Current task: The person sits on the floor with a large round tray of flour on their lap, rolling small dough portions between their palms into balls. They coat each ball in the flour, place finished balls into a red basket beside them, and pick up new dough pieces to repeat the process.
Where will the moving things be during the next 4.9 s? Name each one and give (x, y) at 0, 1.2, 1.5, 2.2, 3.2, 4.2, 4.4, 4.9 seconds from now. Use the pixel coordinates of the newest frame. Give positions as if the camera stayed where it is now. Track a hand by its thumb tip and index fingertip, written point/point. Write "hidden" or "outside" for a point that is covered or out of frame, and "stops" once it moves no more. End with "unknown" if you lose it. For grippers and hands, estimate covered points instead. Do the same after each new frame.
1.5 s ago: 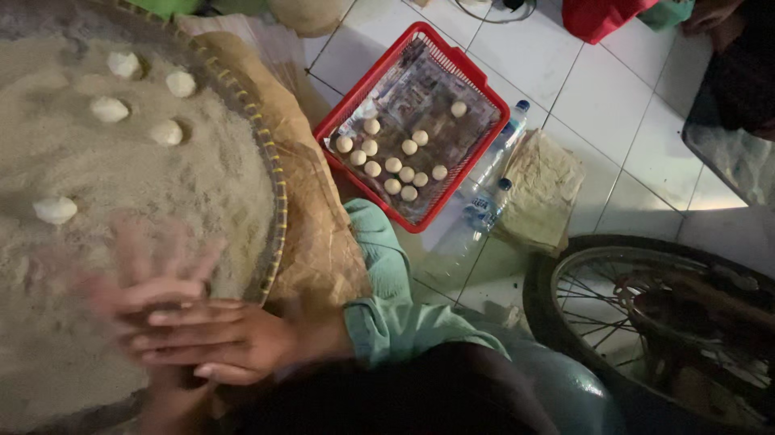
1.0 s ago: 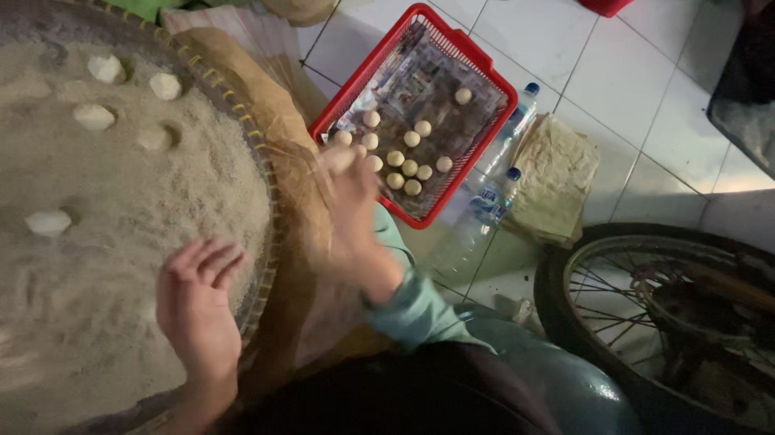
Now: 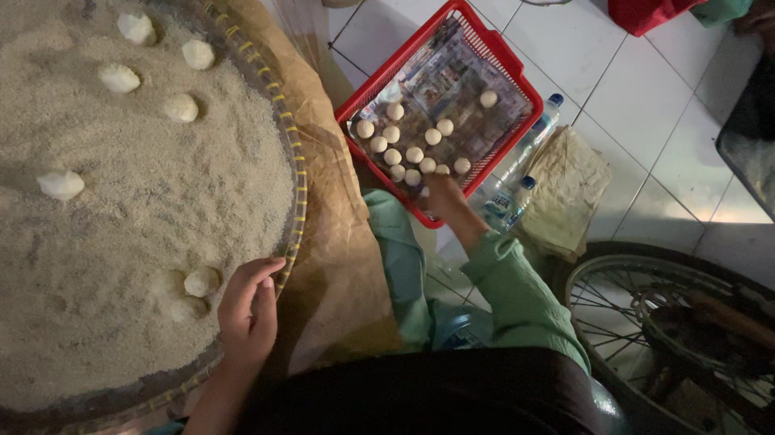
coated dough ball: (391, 134) (391, 134) (391, 134) (391, 134) (391, 134) (374, 138) (370, 139) (368, 140)
left hand: (267, 278)/(277, 261) (258, 275)/(268, 259) (258, 274)/(267, 258) (253, 274)/(266, 259) (251, 270)/(267, 257) (246, 266)/(259, 253) stops
right hand: (412, 200)/(418, 184) (403, 182)/(413, 179) (410, 183)/(412, 175) (394, 174)/(392, 169) (379, 159)/(387, 145) (356, 135)/(371, 131) (357, 136)/(368, 130) (351, 113)/(345, 106)

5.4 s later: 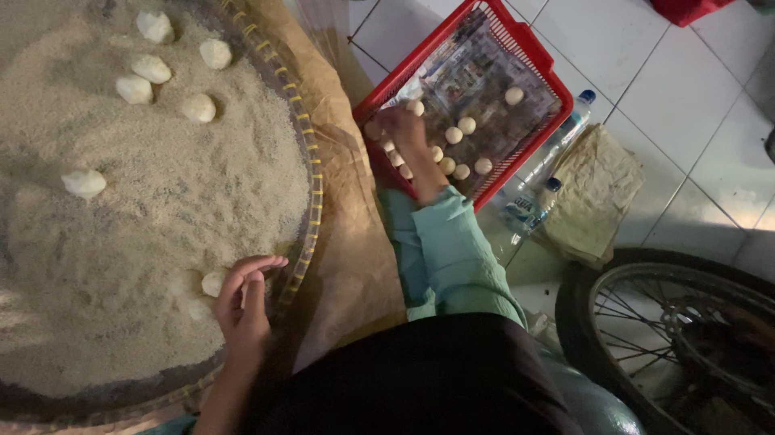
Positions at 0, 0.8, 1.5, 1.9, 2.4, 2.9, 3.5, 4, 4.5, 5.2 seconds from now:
coated dough ball: (415, 108) (384, 113) stops
coated dough ball: (453, 134) (453, 134) (453, 134) (453, 134) (453, 134) (438, 141) (416, 155) stops
coated dough ball: (466, 124) (466, 124) (466, 124) (466, 124) (466, 124) (448, 145) (427, 169) stops
coated dough ball: (461, 172) (461, 172) (461, 172) (461, 172) (461, 172) (461, 172) (461, 172) (461, 172) (461, 172) (441, 177)
coated dough ball: (483, 166) (483, 166) (483, 166) (483, 166) (483, 166) (483, 166) (483, 166) (483, 166) (470, 175) (453, 188)
right hand: (376, 116)/(379, 112) (389, 116)/(391, 105) (395, 136)/(390, 112) (394, 121)/(388, 108) (401, 108)/(404, 104) (427, 148)/(429, 117) (418, 153)/(416, 138) (409, 146)/(411, 134) (443, 151)/(445, 147) (438, 181)/(439, 163)

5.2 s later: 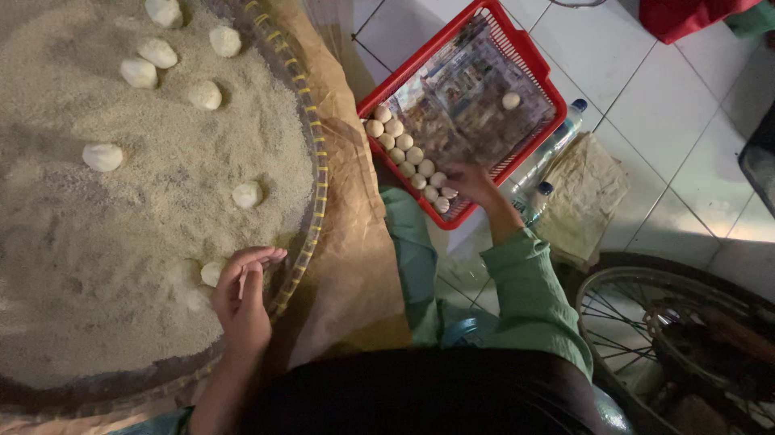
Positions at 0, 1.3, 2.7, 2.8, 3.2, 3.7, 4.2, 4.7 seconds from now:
coated dough ball: (511, 100) hidden hidden hidden (462, 191) stops
left hand: (258, 262)/(270, 251) (262, 275)/(275, 263) (262, 267)/(274, 256) (261, 267)/(274, 256) (261, 266)/(273, 255) (261, 268)/(274, 257) (260, 267)/(274, 257) (176, 274)/(187, 260)
right hand: (434, 184)/(436, 166) (452, 191)/(451, 178) (430, 182)/(429, 157) (425, 180)/(427, 156) (427, 167)/(433, 155) (439, 155)/(440, 151) (451, 152)/(453, 153) (433, 113)/(431, 105)

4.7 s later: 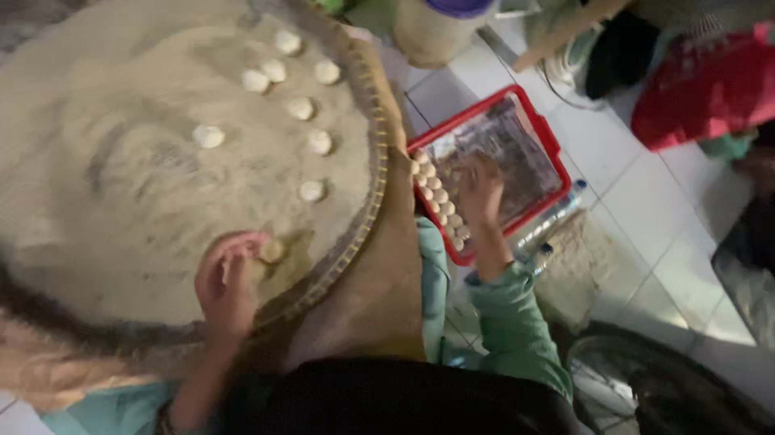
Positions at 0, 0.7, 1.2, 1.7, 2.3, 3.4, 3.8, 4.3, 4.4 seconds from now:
coated dough ball: (238, 242) (231, 230) hidden hidden hidden (491, 201) (472, 217) stops
pale dough ball: (271, 250) hidden hidden hidden hidden (225, 240) (188, 244) (222, 245) hidden
left hand: (242, 248)/(252, 239) (150, 187)/(177, 175) (125, 191)/(153, 149) (145, 201)/(185, 157) (140, 218)/(159, 171) (239, 244)/(231, 228) (175, 232)/(191, 227) (192, 226)/(211, 210) (171, 228)/(195, 203)
right hand: (466, 166)/(465, 160) (234, 219)/(237, 207) (180, 188)/(173, 142) (170, 204)/(162, 166) (179, 198)/(173, 159) (468, 185)/(473, 182) (462, 196)/(464, 197) (211, 212)/(203, 173) (166, 229)/(159, 183)

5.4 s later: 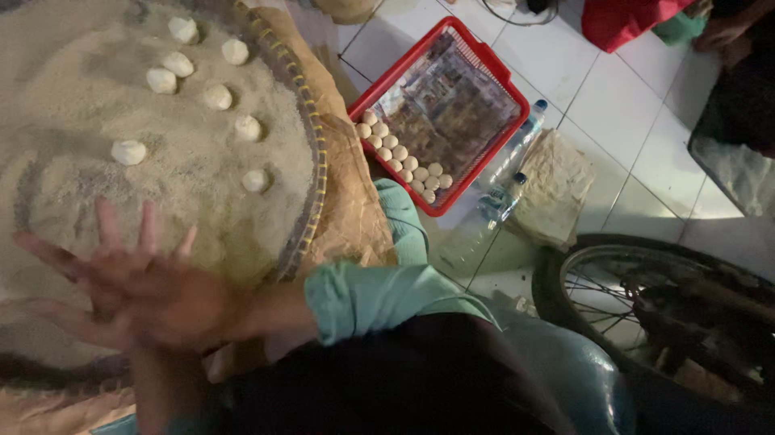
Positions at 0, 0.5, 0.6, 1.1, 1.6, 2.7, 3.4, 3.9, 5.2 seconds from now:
coated dough ball: (446, 181) (446, 181) (446, 181) (446, 181) (446, 181) (495, 130) (483, 145) (445, 178) (445, 178)
left hand: (54, 284)/(92, 211) (82, 275)/(106, 224) (35, 316)/(55, 262) (135, 283)/(124, 270) (144, 286)/(142, 265) (132, 295)/(130, 275) (125, 299)/(121, 279) (126, 302)/(122, 284) (224, 289)/(214, 266)
right hand: (60, 275)/(51, 211) (120, 279)/(117, 233) (130, 319)/(113, 288) (428, 124)/(420, 122) (415, 152)/(416, 147) (497, 119)/(493, 118) (476, 124)/(471, 129) (442, 167)/(442, 160) (436, 157)/(426, 147)

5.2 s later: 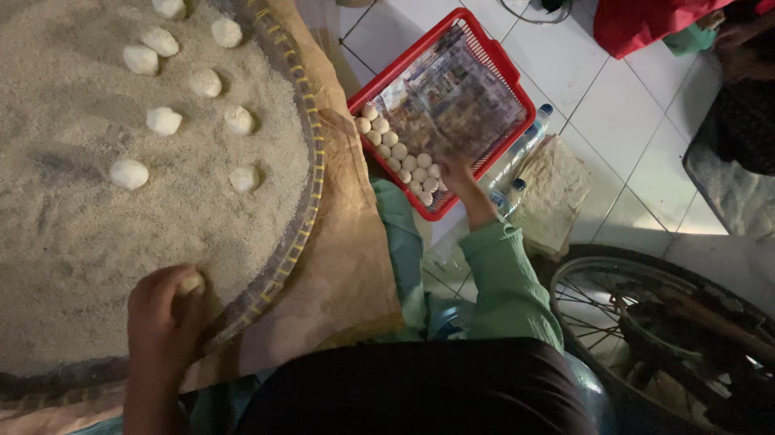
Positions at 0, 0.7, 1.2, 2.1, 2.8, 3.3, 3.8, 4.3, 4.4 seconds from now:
coated dough ball: (190, 284) (143, 275) hidden hidden hidden (439, 142) (457, 159) (464, 160) (466, 162)
left hand: (201, 293)/(191, 268) (131, 256)/(149, 244) (55, 270)/(88, 195) (56, 281)/(80, 221) (23, 284)/(14, 238) (218, 231)/(210, 228) (211, 230)/(205, 234) (201, 231)/(198, 226) (200, 231)/(198, 225)
right hand: (434, 158)/(425, 146) (342, 155)/(335, 127) (95, 227)/(99, 181) (109, 282)/(84, 235) (102, 294)/(68, 279) (455, 111)/(442, 112) (476, 140)/(469, 142) stops

